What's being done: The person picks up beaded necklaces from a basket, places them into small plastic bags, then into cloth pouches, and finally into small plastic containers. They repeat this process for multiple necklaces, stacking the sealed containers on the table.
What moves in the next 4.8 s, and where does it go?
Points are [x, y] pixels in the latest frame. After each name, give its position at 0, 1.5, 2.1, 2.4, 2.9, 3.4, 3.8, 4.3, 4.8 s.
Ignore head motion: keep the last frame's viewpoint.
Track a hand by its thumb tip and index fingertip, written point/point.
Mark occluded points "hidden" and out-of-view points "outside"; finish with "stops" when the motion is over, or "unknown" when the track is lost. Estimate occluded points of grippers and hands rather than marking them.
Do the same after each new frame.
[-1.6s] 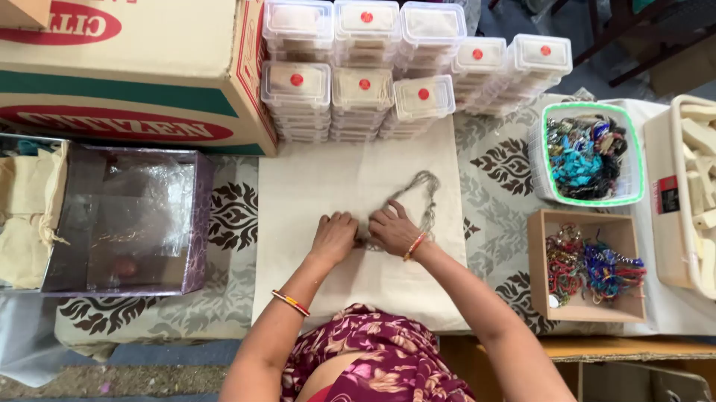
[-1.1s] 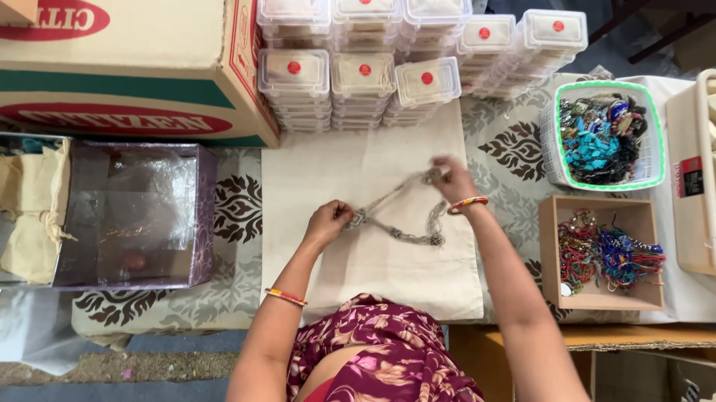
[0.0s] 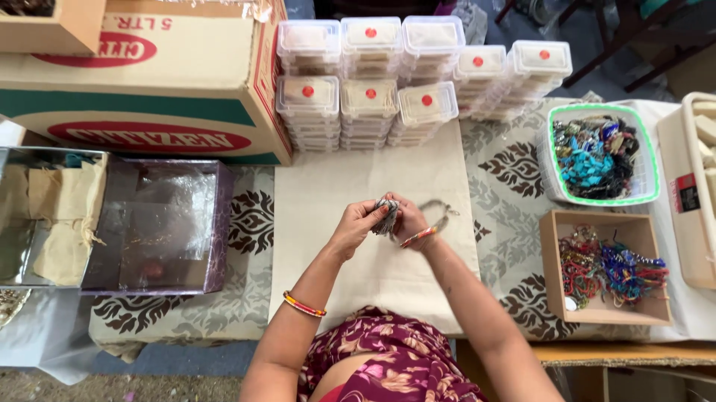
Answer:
silver-grey beaded necklace: [387, 217] [388, 223] [397, 237] [396, 223] [387, 206] [372, 187] [389, 223] [396, 244] [378, 204]
left hand: [386, 207]/[393, 215] [366, 220]/[375, 207] [397, 250]/[401, 251] [395, 219]/[398, 226] [385, 204]/[392, 211] [371, 185]/[380, 181] [372, 222]/[368, 211] [395, 259]/[395, 262] [365, 203]/[376, 208]
right hand: [388, 204]/[384, 207] [395, 212]/[380, 220] [408, 233]/[405, 229] [405, 222]/[378, 219] [378, 226]/[377, 214] [381, 215]/[373, 209] [399, 224]/[387, 220] [406, 227]/[395, 222] [394, 218]/[377, 220]

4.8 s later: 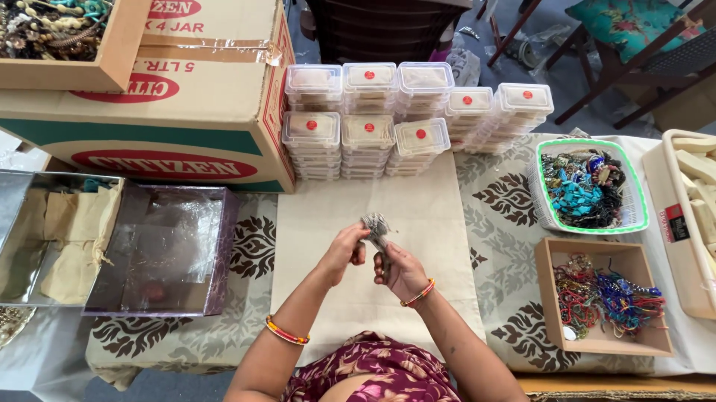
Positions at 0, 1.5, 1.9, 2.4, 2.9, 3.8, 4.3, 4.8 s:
silver-grey beaded necklace: [377, 231] [370, 250] [367, 246] [367, 254] [370, 253] [375, 245] stops
left hand: [364, 230]/[374, 235] [368, 256]/[367, 257] [368, 255]/[367, 256] [360, 241]/[360, 242] [369, 251]/[366, 247] [380, 239]/[386, 229] [372, 239]/[385, 223] [366, 240]/[376, 224]
right hand: [392, 245]/[376, 247] [381, 245]/[365, 235] [370, 247]/[365, 232] [377, 257]/[377, 243] [374, 253]/[369, 228] [392, 239]/[381, 231] [401, 225]/[372, 234] [378, 255]/[382, 243]

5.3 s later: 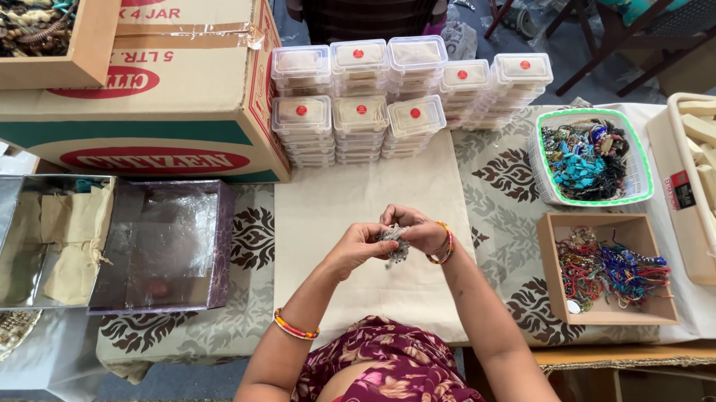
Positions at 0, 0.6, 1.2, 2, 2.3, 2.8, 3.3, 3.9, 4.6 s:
silver-grey beaded necklace: [394, 242] [369, 229] [389, 235] [371, 207] [375, 206] [409, 194] [410, 200] [410, 212] [400, 210]
small clear plastic bag: [172, 246] [172, 246] [172, 246] [172, 246] [172, 246] [172, 246] [185, 206] [345, 200] [360, 207]
left hand: [394, 243]/[399, 238] [378, 211]/[366, 206] [383, 230]/[386, 224] [370, 204]/[365, 201] [371, 215]/[369, 203] [186, 227]/[182, 203] [215, 194]/[216, 198] [357, 211]/[355, 187] [365, 237]/[365, 226]
right hand: [398, 233]/[387, 224] [375, 229]/[371, 232] [391, 229]/[393, 223] [398, 199]/[377, 201] [390, 191]/[372, 199] [416, 181]/[409, 183] [417, 189]/[406, 189] [418, 203]/[405, 200] [406, 199]/[397, 200]

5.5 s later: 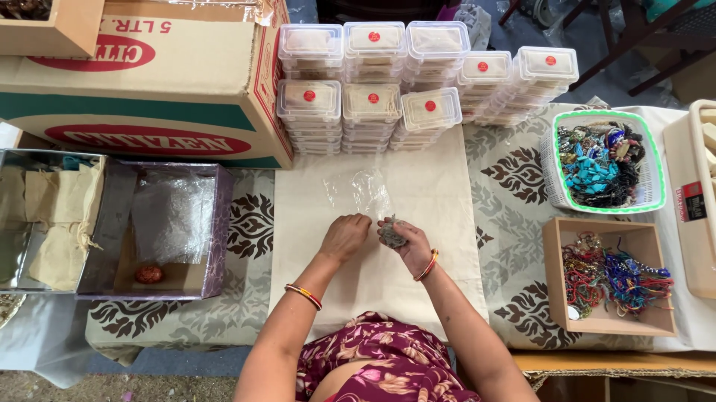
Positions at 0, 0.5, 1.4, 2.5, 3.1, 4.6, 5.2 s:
silver-grey beaded necklace: [390, 233] [389, 239] [376, 217] [356, 209] [355, 212] [360, 212] [386, 229]
small clear plastic bag: [358, 201] [353, 210] [372, 200] [353, 189] [379, 205] [364, 209] [386, 210]
left hand: [366, 230]/[367, 226] [372, 227]/[370, 223] [365, 228]/[378, 202] [353, 211]/[361, 198] [357, 202]/[361, 200] [361, 235]/[365, 211] [388, 232]/[390, 224]
right hand: [396, 225]/[386, 220] [386, 241]/[380, 227] [386, 225]/[385, 207] [379, 198]/[377, 173] [404, 204]/[425, 162] [390, 223]/[382, 204] [394, 217]/[393, 214]

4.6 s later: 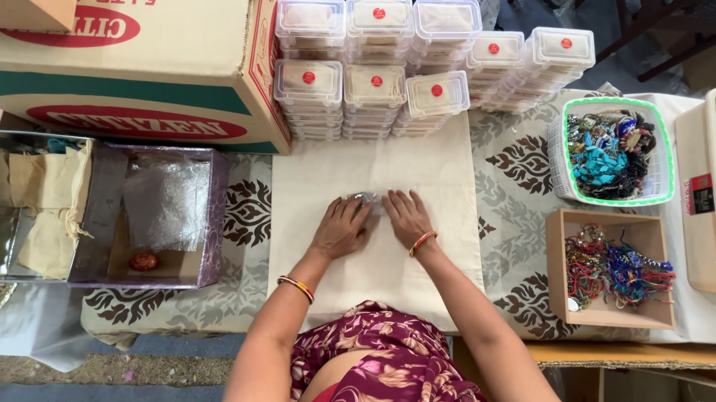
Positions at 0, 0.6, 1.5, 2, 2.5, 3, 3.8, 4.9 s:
silver-grey beaded necklace: [365, 204] [390, 222] [386, 234] [383, 229] [387, 225] [388, 222] [393, 208] [396, 205]
small clear plastic bag: [369, 202] [391, 203] [388, 219] [384, 226] [389, 220] [388, 221] [393, 208] [396, 203]
beige drawstring cloth pouch: [48, 242] [48, 242] [48, 242] [48, 242] [48, 242] [48, 242] [48, 242] [314, 170]
left hand: [366, 228]/[370, 204] [393, 225]/[395, 217] [380, 223]/[381, 216] [375, 214]/[379, 212] [382, 210]/[385, 213] [390, 227]/[387, 213] [171, 180]/[140, 168] [330, 193]/[335, 186]
right hand: [395, 215]/[387, 196] [399, 210]/[398, 206] [395, 219]/[392, 214] [398, 237]/[387, 215] [396, 220]/[390, 224] [393, 222]/[388, 214] [399, 201]/[397, 196] [408, 198]/[405, 193]

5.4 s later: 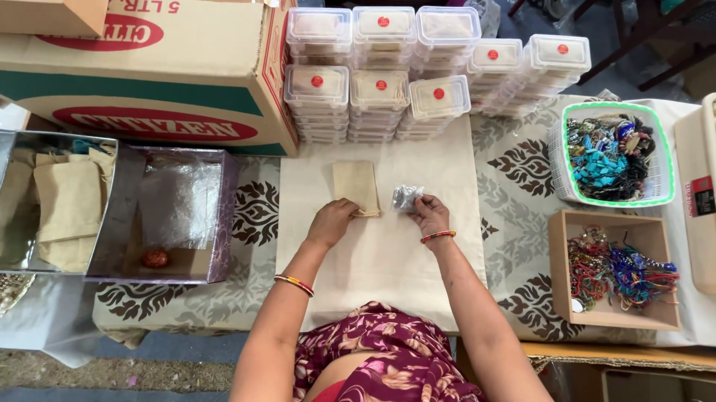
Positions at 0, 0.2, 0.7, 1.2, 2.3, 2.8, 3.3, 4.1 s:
silver-grey beaded necklace: [405, 199] [379, 220] [375, 224] [381, 215] hidden hidden hidden hidden
small clear plastic bag: [406, 198] [379, 219] [375, 223] [381, 214] [388, 204] hidden hidden hidden
beige drawstring cloth pouch: [355, 186] [355, 185] [359, 183] [354, 187] [354, 183] [369, 190] [379, 203] [384, 205]
left hand: [353, 219]/[357, 210] [355, 210]/[355, 204] [364, 220]/[373, 209] [362, 221]/[358, 213] [380, 209]/[374, 201] [383, 205]/[379, 198] [382, 207]/[379, 197] [367, 229]/[362, 221]
right hand: [418, 199]/[417, 196] [395, 215]/[395, 213] [383, 220]/[385, 225] [386, 215]/[389, 219] [385, 210]/[390, 209] [385, 211]/[390, 202] [390, 216]/[413, 202] [401, 231]/[402, 221]

